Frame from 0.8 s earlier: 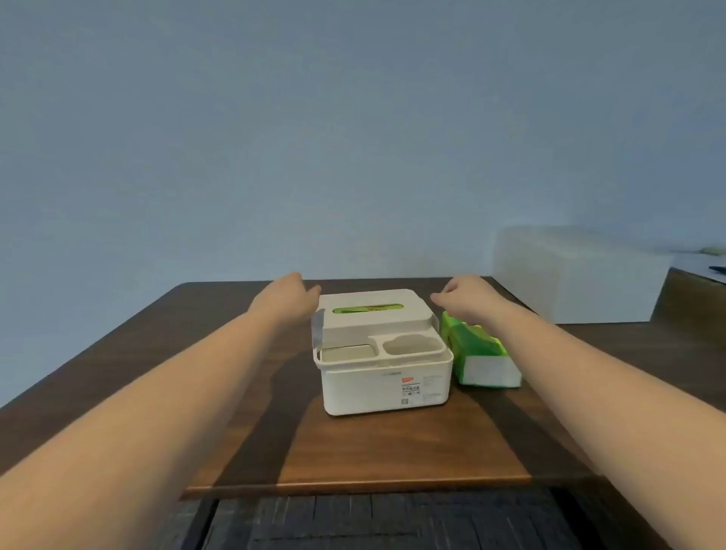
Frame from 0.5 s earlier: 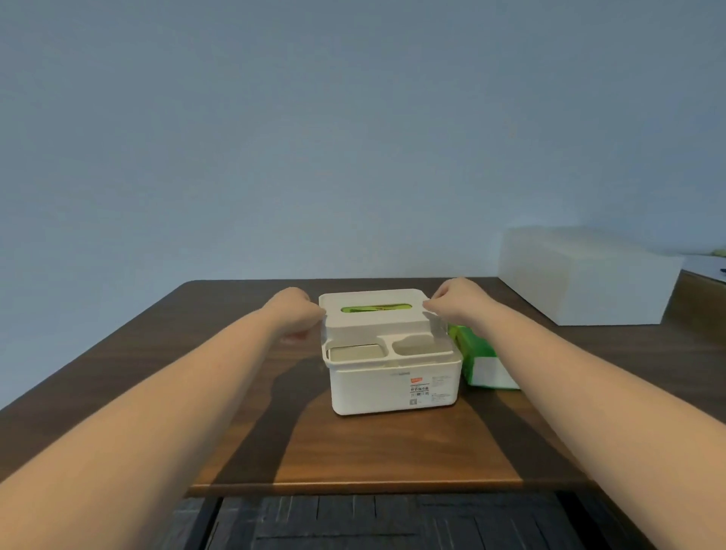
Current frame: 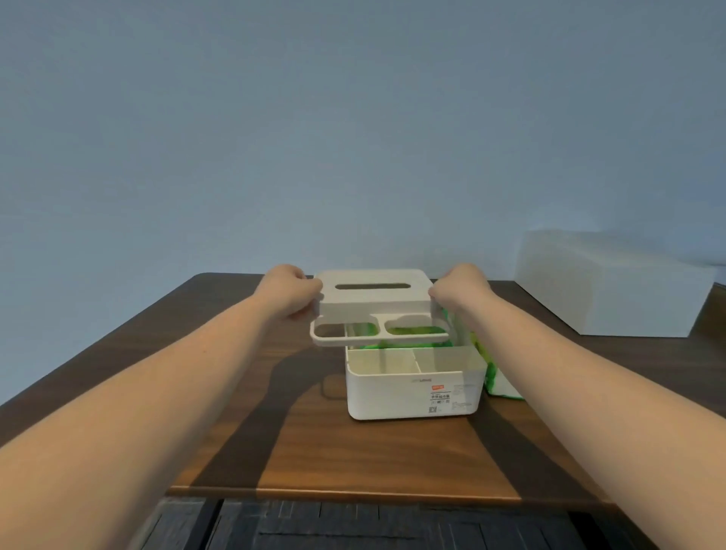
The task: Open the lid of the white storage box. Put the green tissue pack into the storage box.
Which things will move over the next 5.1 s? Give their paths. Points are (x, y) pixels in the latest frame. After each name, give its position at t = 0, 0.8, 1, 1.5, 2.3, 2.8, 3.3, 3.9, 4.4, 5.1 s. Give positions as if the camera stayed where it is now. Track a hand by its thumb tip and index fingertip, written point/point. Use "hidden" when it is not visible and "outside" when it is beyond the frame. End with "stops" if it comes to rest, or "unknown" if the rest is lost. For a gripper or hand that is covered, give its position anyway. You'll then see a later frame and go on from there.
white slotted lid: (378, 304) (266, 344) (265, 354) (264, 359) (279, 359) stops
crumpled green tissue pack: (403, 335) (403, 335) (403, 335) (403, 335) (403, 335) (405, 324) (393, 254) (343, 298) (379, 297) (379, 297)
full green tissue pack: (497, 372) (497, 372) (497, 372) (497, 372) (497, 372) (513, 359) (507, 295) (421, 295) (406, 320) (408, 322)
left hand: (311, 291)/(315, 300) (198, 350)/(200, 347) (198, 355)/(200, 355) (199, 341)/(200, 338) (364, 294)/(340, 321) (366, 313)/(357, 320) (363, 241)/(354, 252) (347, 311)/(342, 314) (338, 314)/(337, 319) (228, 317)/(220, 323)
right hand: (441, 301)/(437, 300) (318, 322)/(315, 326) (316, 335)/(314, 340) (313, 331)/(310, 343) (479, 312)/(487, 303) (472, 352)/(508, 327) (481, 294)/(500, 269) (426, 313)/(400, 260) (417, 335)/(377, 295) (317, 294)/(313, 293)

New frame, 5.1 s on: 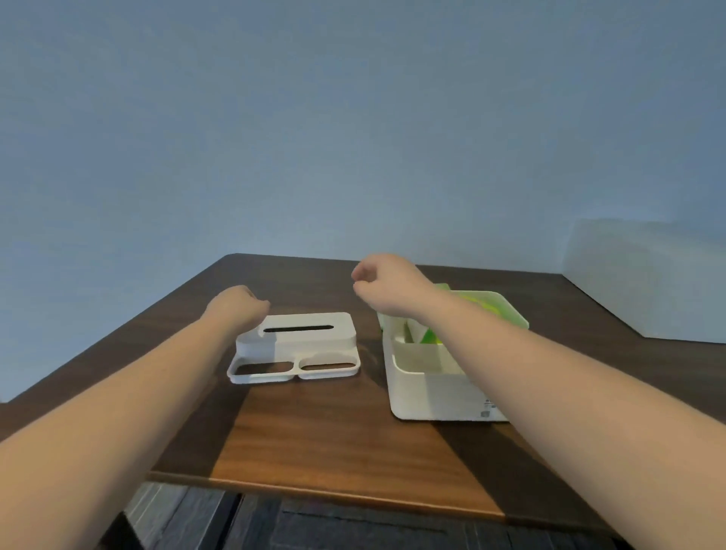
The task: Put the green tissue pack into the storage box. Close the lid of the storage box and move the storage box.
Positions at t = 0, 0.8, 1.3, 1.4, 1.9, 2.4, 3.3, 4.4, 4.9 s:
white slotted lid: (296, 345) (297, 324) (373, 266) (399, 270) (461, 313) (453, 327) (453, 324) (458, 325) (514, 311)
white storage box: (448, 374) (448, 374) (448, 374) (448, 374) (448, 374) (448, 374) (448, 374) (463, 373) (520, 351)
full green tissue pack: (465, 315) (465, 315) (465, 315) (465, 315) (465, 315) (465, 315) (465, 315) (462, 314) (521, 295)
left hand: (262, 301)/(253, 306) (233, 341)/(235, 342) (297, 273)/(302, 276) (323, 272)/(328, 277) (385, 296)/(387, 298) (386, 314)/(387, 292) (394, 297)/(401, 320) (438, 406)/(415, 342) (498, 375)/(477, 324)
right hand: (360, 281)/(353, 279) (335, 314)/(342, 315) (415, 228)/(434, 242) (451, 244)/(462, 258) (523, 295)/(531, 311) (521, 317)/(513, 328) (521, 296)/(515, 333) (507, 415)/(503, 348) (561, 383)/(566, 335)

